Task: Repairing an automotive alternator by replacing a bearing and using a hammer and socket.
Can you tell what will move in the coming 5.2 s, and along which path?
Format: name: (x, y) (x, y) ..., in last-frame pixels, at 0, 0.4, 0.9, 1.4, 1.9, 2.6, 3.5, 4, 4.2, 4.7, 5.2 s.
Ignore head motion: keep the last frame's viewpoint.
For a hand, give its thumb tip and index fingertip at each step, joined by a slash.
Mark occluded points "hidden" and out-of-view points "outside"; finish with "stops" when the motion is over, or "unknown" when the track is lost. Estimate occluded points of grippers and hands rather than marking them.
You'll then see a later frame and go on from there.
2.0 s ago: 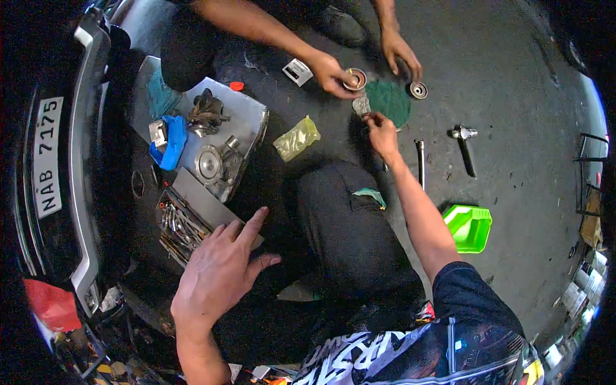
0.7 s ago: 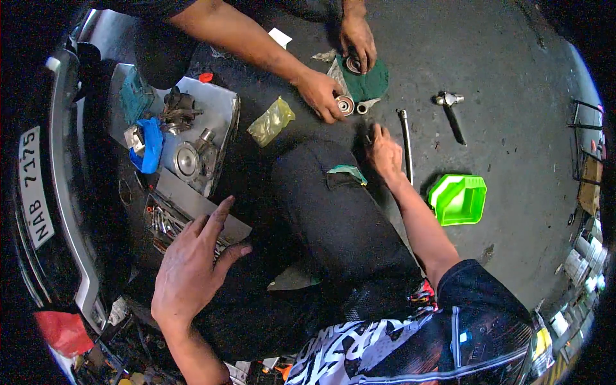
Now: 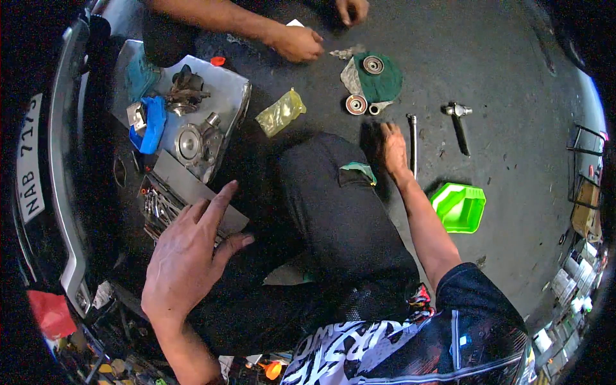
left hand: (247, 242)/(229, 183) (244, 242)/(223, 189) (249, 245)/(225, 193) (246, 248)/(225, 192) (246, 246)/(226, 188) (268, 239)/(242, 210) (278, 227)/(265, 219) (267, 254)/(241, 204) (263, 263)/(237, 197) (260, 258)/(229, 193) (273, 258)/(243, 189)
right hand: (385, 135)/(382, 120) (368, 105)/(365, 99) (369, 102)/(357, 92) (359, 96)/(355, 92) (370, 101)/(361, 86) (355, 95)/(355, 88) (360, 101)/(359, 97) (368, 103)/(367, 104) (363, 104)/(363, 103) stops

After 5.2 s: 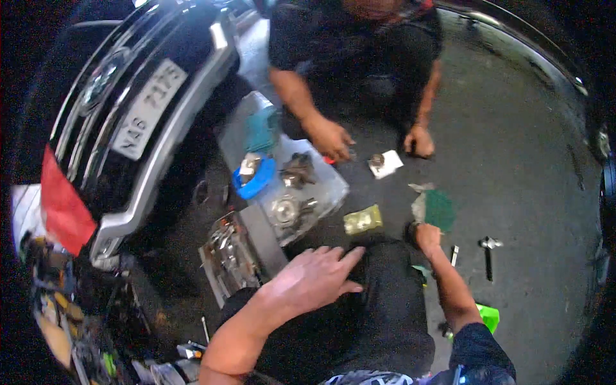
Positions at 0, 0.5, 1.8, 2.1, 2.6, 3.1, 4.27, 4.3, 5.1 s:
left hand: (360, 289)/(358, 247) (350, 282)/(353, 242) (352, 282)/(347, 242) (353, 286)/(349, 246) (349, 286)/(347, 248) (346, 286)/(347, 248) (345, 286)/(354, 245) stops
right hand: (421, 231)/(422, 231) (439, 264)/(443, 260) (418, 228)/(420, 227) (421, 228)/(420, 224) (424, 224)/(425, 229) (419, 226)/(420, 227) (419, 227)/(420, 227) (419, 226)/(421, 225) (414, 229)/(416, 231)

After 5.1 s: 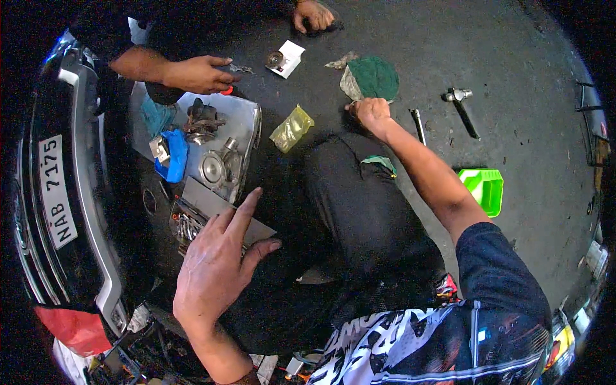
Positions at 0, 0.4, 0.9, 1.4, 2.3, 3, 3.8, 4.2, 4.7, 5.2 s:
long chrome socket wrench handle: (421, 130) (421, 130) (421, 130) (421, 130) (313, 163) (281, 164) (383, 96) (354, 92) (273, 89) (310, 84)
chrome socket: hidden hidden hidden (282, 197) (256, 158) (331, 103) (368, 81) (316, 86) (227, 77) (273, 56)
pulley bearing on metal bracket: (357, 110) (357, 110) (357, 110) (357, 110) (357, 110) (357, 110) (357, 110) (349, 110) (268, 150) (291, 120)
left hand: (275, 246)/(253, 190) (274, 247)/(251, 194) (274, 232)/(261, 177) (290, 206)/(290, 169) (260, 172)/(247, 151) (245, 146)/(259, 158) (300, 210)/(283, 179) (307, 195)/(285, 161) (242, 143)/(248, 133) (208, 165)/(256, 117)
right hand: (357, 111)/(360, 111) (359, 108)/(361, 107) (356, 122)/(363, 121) (390, 138)/(396, 139) (337, 175)/(318, 147) (336, 176)/(291, 147) (375, 99)/(388, 109) (356, 100)/(367, 91) (269, 121)/(272, 99) (302, 105)/(291, 97)

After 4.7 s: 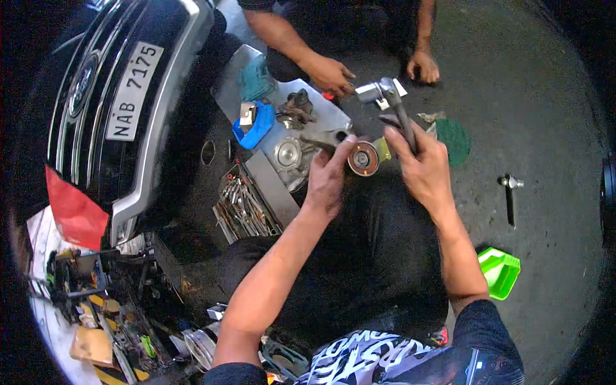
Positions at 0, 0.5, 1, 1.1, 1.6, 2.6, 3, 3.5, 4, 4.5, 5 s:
long chrome socket wrench handle: (402, 119) (419, 129) (398, 140) (394, 151) (395, 155) (396, 180) (454, 160) (448, 173) (430, 155) (429, 152) (429, 159)
chrome socket: (368, 92) (402, 95) (369, 119) (361, 134) (357, 147) (352, 166) (427, 132) (425, 164) (412, 157) stops
pulley bearing on metal bracket: (362, 159) (401, 145) (356, 144) (344, 138) (358, 148) (353, 155) (401, 119) (409, 150) (410, 151) (410, 152) (405, 154)
left hand: (353, 143)/(356, 139) (340, 144)/(378, 131) (335, 130)/(368, 140) (319, 123)/(357, 136) (345, 124)/(366, 145) (358, 139)/(363, 150) (403, 115)/(392, 118) (410, 150)/(404, 141) (409, 157)/(407, 145) (407, 159)/(407, 144) (404, 157)/(405, 149)
right hand: (385, 138)/(390, 124) (408, 139)/(400, 129) (410, 147)/(410, 142) (409, 155)/(408, 148) (410, 159)/(406, 146) (402, 194)/(407, 197) (457, 174)/(459, 179) (457, 180)/(467, 173) (443, 151)/(446, 150) (441, 152)/(448, 146) (438, 162)/(447, 161)

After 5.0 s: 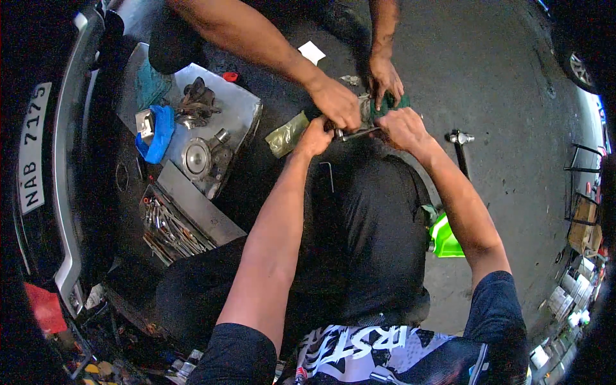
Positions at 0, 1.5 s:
long chrome socket wrench handle: (366, 132) (387, 122)
chrome socket: (340, 133) (359, 120)
pulley bearing on metal bracket: (332, 126) (352, 111)
left hand: (332, 131)/(332, 121) (354, 117)/(347, 101)
right hand: (375, 132)/(386, 129) (408, 118)/(411, 121)

